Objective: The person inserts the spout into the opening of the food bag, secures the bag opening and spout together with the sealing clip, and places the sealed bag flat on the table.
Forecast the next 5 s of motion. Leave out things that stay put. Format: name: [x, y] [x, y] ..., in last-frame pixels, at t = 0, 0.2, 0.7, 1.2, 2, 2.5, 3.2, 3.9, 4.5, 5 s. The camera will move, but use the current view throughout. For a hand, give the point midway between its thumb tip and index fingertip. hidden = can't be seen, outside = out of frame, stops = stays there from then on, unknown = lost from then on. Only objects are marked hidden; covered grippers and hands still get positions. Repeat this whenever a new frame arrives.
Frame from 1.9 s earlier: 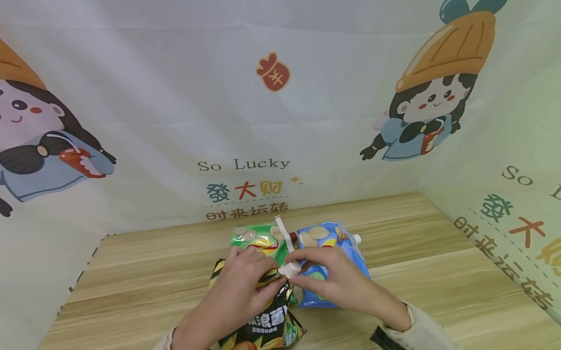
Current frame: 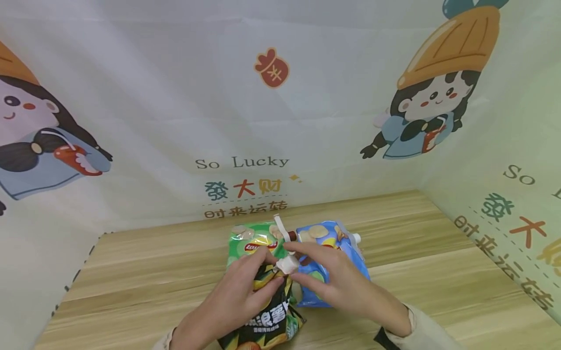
black Lay's chip bag: [261, 312] [257, 313] [248, 313] [246, 313] [243, 311] [245, 314] [250, 320] [253, 319] [254, 315] [257, 314]
white capped spout: [288, 263] [284, 265] [273, 263] [268, 262] [265, 262] [270, 266] [277, 271] [280, 270] [284, 271] [288, 272]
dark red sealing clip: hidden hidden hidden hidden [306, 338] [306, 278] [277, 281] [277, 280] [279, 276] [280, 275]
left hand: [275, 267] [270, 266] [264, 258] [260, 265] [257, 262] [260, 264] [265, 265] [271, 254] [255, 259] [257, 267]
right hand: [281, 256] [286, 267] outside outside [311, 347] [306, 289] [282, 284] [269, 266] stops

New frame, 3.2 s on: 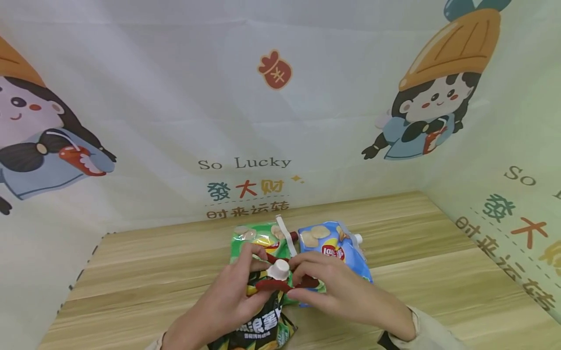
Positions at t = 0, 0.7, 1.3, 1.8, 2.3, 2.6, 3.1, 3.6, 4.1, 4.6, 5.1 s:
white capped spout: [280, 270] [282, 270] [286, 271] [290, 272] [290, 269] [290, 270] [290, 273] [287, 275] [291, 280] stops
left hand: [268, 265] [274, 254] [258, 259] [260, 267] [263, 257] [267, 260] [267, 262] [268, 263] [270, 264] [264, 256] [268, 266]
right hand: [284, 284] [272, 266] [273, 267] [273, 266] [274, 265] [276, 264] [278, 267] [278, 262] [273, 272] stops

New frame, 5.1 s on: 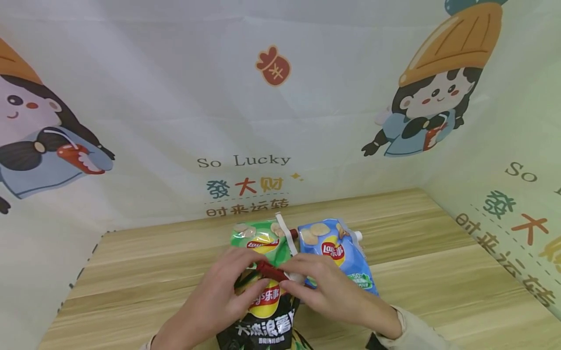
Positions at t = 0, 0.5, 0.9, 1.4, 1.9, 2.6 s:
black Lay's chip bag: [259, 325] [255, 327] [255, 328] [247, 324] [226, 326] [176, 305]
white capped spout: [295, 277] [292, 279] [290, 279] [287, 278] [267, 277] [208, 253]
dark red sealing clip: [280, 276] [276, 277] [275, 276] [277, 285] [260, 286] [202, 262]
left hand: [267, 264] [267, 267] [265, 268] [258, 264] [237, 263] [179, 242]
right hand: [271, 270] [267, 273] [265, 275] [275, 275] [270, 288] [232, 269]

